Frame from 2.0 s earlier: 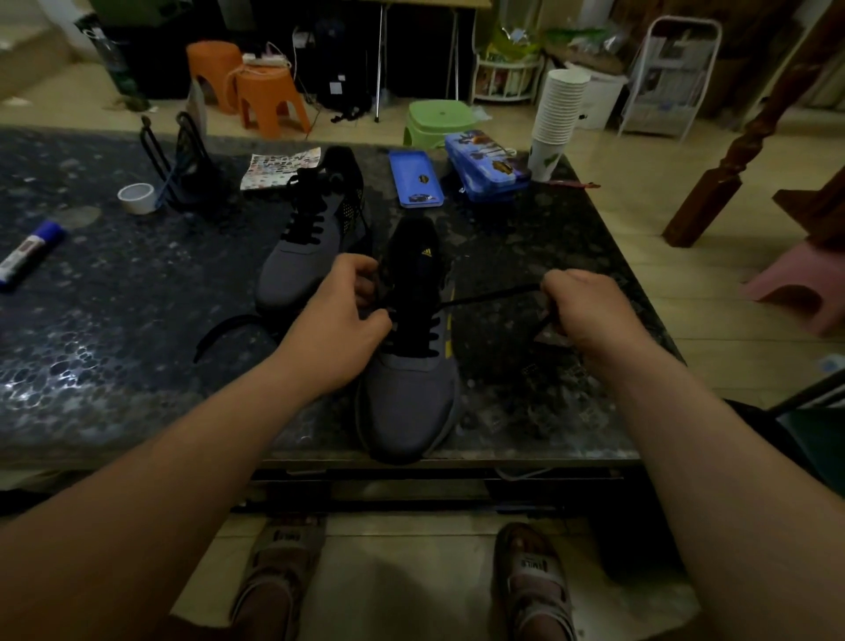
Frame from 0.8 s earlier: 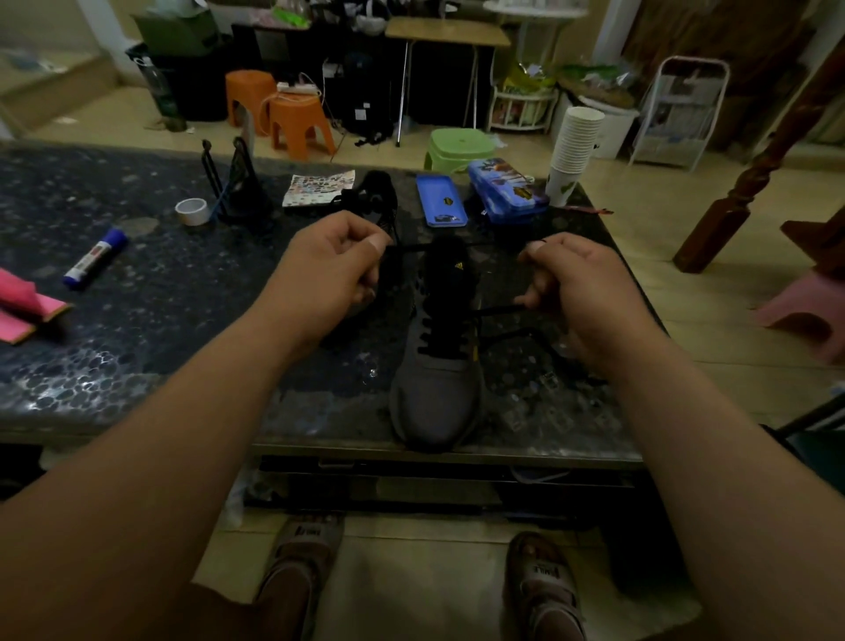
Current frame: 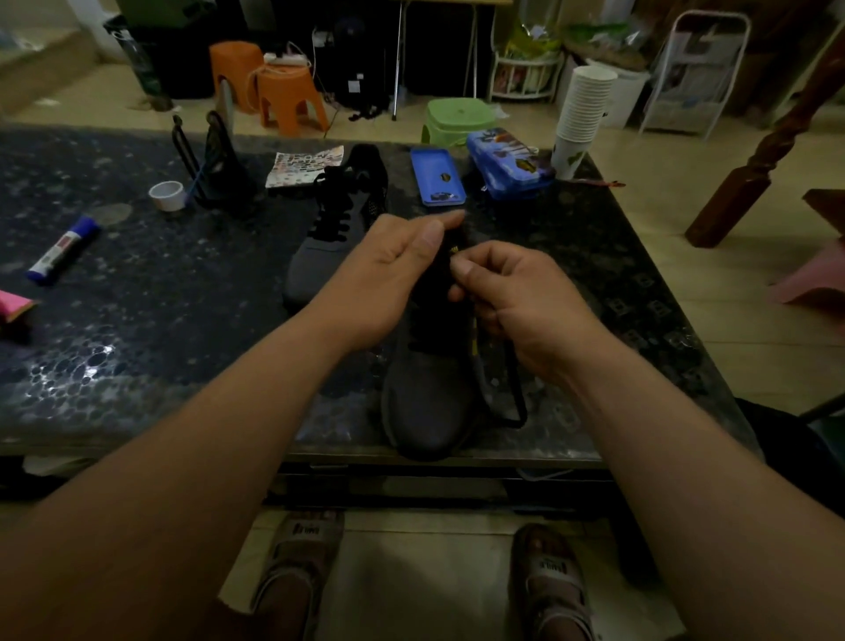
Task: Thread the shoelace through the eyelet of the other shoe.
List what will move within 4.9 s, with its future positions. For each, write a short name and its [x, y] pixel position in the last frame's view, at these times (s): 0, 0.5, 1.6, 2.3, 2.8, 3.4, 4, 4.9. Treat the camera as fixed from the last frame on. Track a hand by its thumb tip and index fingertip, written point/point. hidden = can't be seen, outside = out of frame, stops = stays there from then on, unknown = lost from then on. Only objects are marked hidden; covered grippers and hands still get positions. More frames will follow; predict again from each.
black shoelace: [444, 301] [428, 307] [418, 309] [438, 310] [444, 309] [490, 297] [472, 240] [449, 314]
left hand: [425, 222]/[446, 223] [406, 288]/[401, 312] [408, 295]/[405, 309] [344, 290]/[308, 301] [281, 268]/[257, 243] [488, 300]/[491, 215] [400, 254]/[414, 255] [444, 258]/[435, 226]
right hand: [459, 266]/[452, 276] [444, 288]/[441, 301] [421, 288]/[415, 297] [486, 340]/[488, 311] [496, 315]/[501, 322] [492, 276]/[500, 281] [571, 231]/[548, 228] [519, 214]/[504, 222]

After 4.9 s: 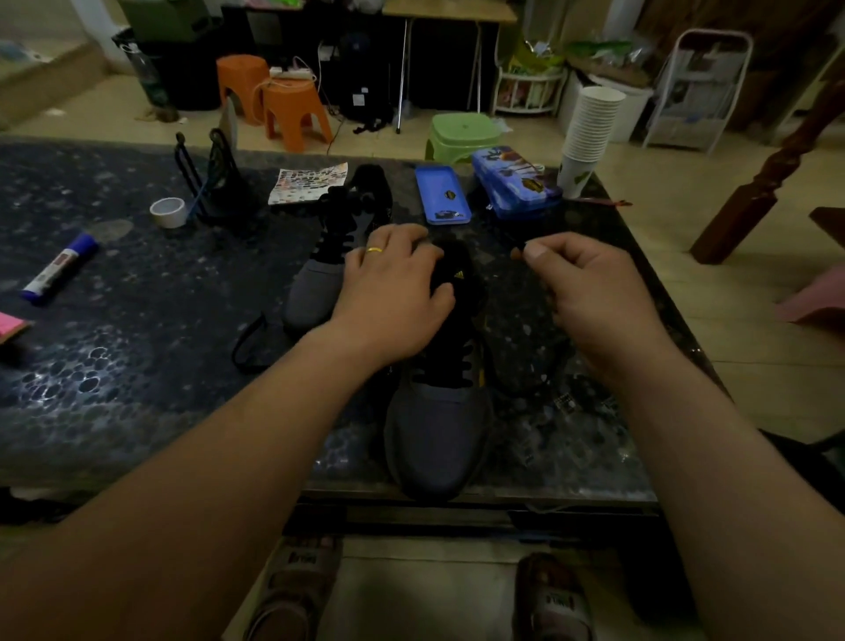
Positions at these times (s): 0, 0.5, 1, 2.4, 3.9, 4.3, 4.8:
grey and black sneaker: [441, 370] [442, 375] [448, 379] [455, 376] stops
black shoelace: [456, 346] [448, 340] [450, 343] [453, 348] [463, 338] [459, 335] [470, 337]
left hand: [451, 286]/[442, 252] [449, 267]/[444, 274] [453, 264]/[440, 274] [472, 265]/[454, 279] [408, 267]/[413, 274] [396, 231]/[403, 243] [439, 302]/[418, 321]
right hand: [530, 244]/[514, 251] [490, 310]/[482, 319] [482, 310]/[476, 325] [465, 319]/[459, 320] [519, 290]/[502, 302] [469, 222]/[450, 248] [508, 181]/[482, 194]

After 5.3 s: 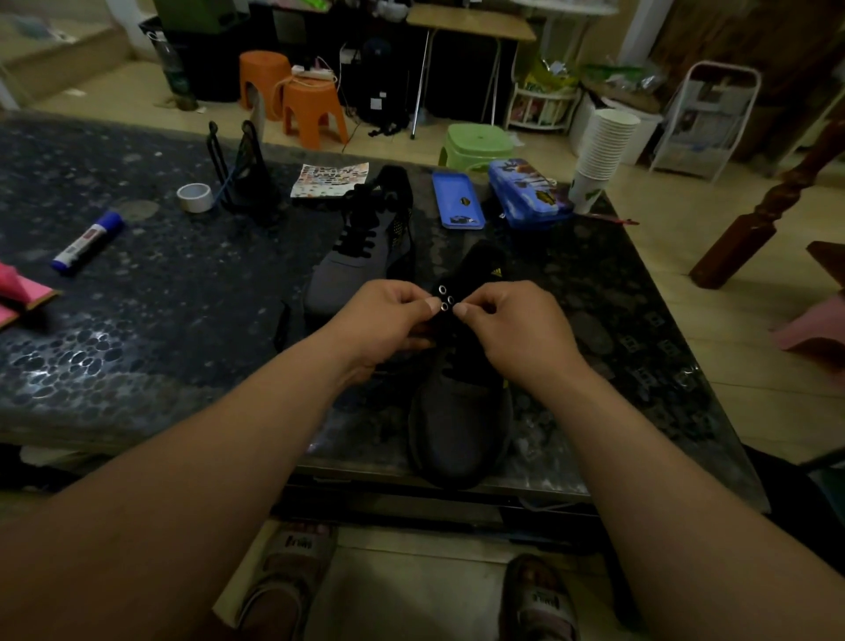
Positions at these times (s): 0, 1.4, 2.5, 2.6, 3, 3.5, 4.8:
black shoelace: [456, 324] [451, 307] [462, 327] [449, 329] [486, 244] [585, 316] [448, 302]
left hand: [437, 303]/[442, 313] [405, 306]/[392, 322] [430, 297]/[431, 292] [432, 269]/[446, 263] [415, 252]/[450, 240] [564, 311]/[535, 296] [391, 236]/[388, 249]
right hand: [458, 301]/[458, 312] [515, 285]/[494, 270] [494, 300]/[489, 258] [442, 324]/[439, 274] [561, 237]/[536, 256] [679, 272]/[636, 284] [517, 257]/[494, 270]

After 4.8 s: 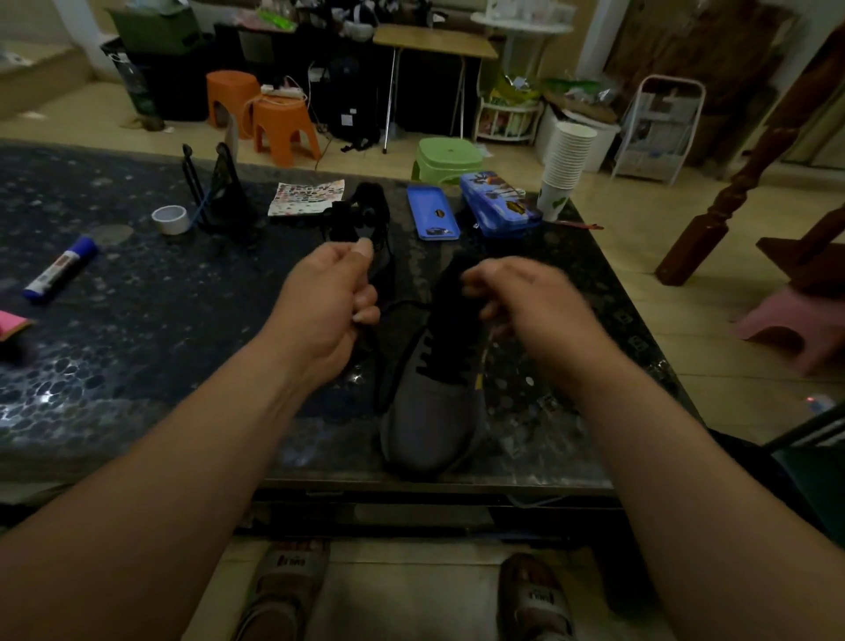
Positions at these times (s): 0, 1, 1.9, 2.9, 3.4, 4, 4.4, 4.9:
black shoelace: [429, 311] [442, 338] [446, 336] [451, 343] [454, 342] [452, 336] stops
left hand: [371, 251]/[369, 264] [429, 314]/[426, 324] [421, 305]/[427, 320] [441, 308]/[446, 322] [446, 319]/[449, 324] stops
right hand: [491, 265]/[470, 279] [462, 274]/[475, 286] [462, 273]/[477, 284] [457, 271]/[460, 284] [488, 299]/[485, 298] [460, 327]/[464, 324] [456, 325]/[461, 328] [454, 323]/[458, 328]

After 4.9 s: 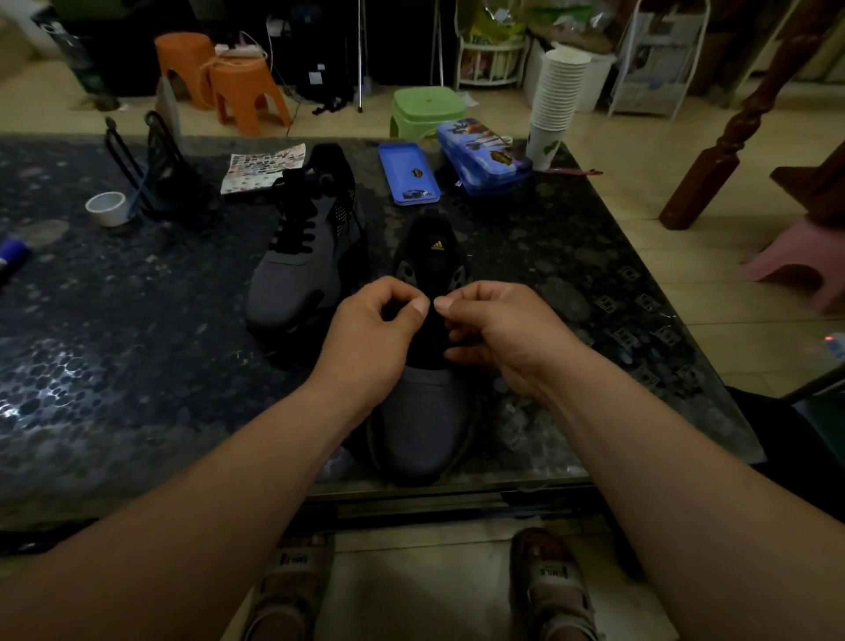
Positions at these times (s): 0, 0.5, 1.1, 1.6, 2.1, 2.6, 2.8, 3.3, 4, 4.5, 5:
black shoelace: [430, 320] [432, 324] [445, 318] [443, 317] [450, 319] [449, 318] [447, 322] [465, 295] [485, 290] [465, 298] [451, 297]
left hand: [421, 301]/[428, 307] [420, 300]/[426, 306] [450, 275]/[458, 284] [440, 287]/[446, 300] [455, 286]/[458, 294] [448, 285]/[453, 291] [448, 289]/[452, 273] [449, 342]/[412, 258] [443, 350]/[361, 306] [455, 350]/[400, 320] [450, 344]/[390, 319]
right hand: [434, 305]/[439, 310] [438, 307]/[440, 312] [471, 259]/[468, 266] [481, 274]/[480, 262] [472, 266]/[476, 262] [467, 293]/[470, 301] [475, 290]/[474, 298] [525, 259]/[523, 274] [768, 217]/[782, 232] [564, 310]/[556, 307] [530, 293]/[527, 302]

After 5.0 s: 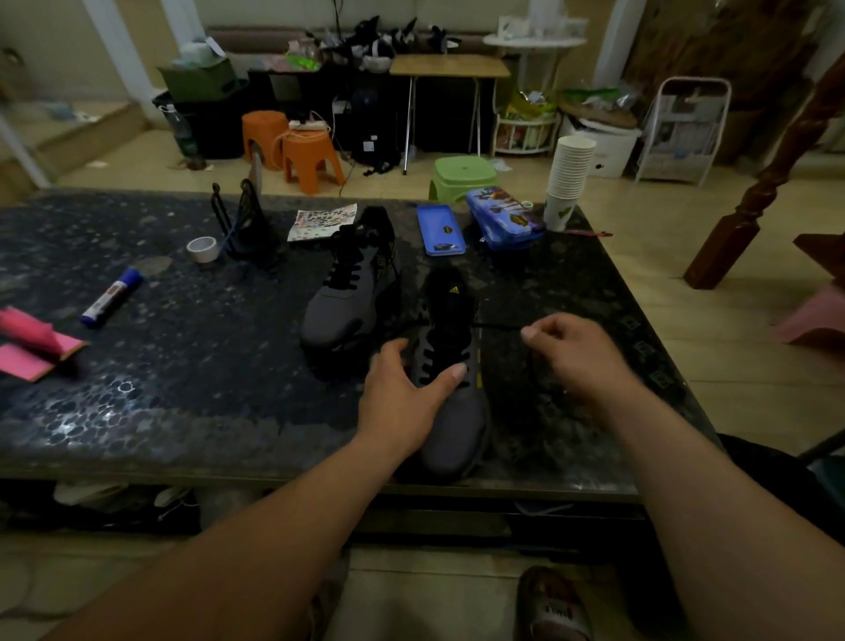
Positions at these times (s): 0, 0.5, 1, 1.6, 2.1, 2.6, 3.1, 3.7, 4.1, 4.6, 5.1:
grey and black sneaker: [449, 365] [442, 375] [439, 373] [442, 376] [441, 376] [439, 377] [446, 373] [443, 416] [442, 395] [450, 384] [450, 384]
black shoelace: [462, 328] [444, 334] [437, 342] [441, 346] [440, 346] [433, 339] [438, 338] [369, 322] [385, 325] [469, 301] [461, 310]
left hand: [457, 363]/[413, 344] [426, 304]/[413, 323] [412, 318]/[415, 322] [412, 319]/[413, 322] [414, 317]/[414, 324] [419, 309]/[417, 328] [381, 307]/[386, 309] [261, 277]/[258, 275] [299, 279]/[302, 282] [464, 311]/[453, 343] [454, 266]/[471, 300]
right hand: [525, 328]/[523, 335] [471, 290]/[467, 286] [427, 310]/[428, 303] [434, 299]/[436, 305] [436, 297]/[444, 302] [430, 296]/[434, 300] [444, 277]/[447, 281] [414, 344]/[412, 337] [410, 311]/[410, 298] [494, 256]/[480, 263] [472, 287]/[471, 279]

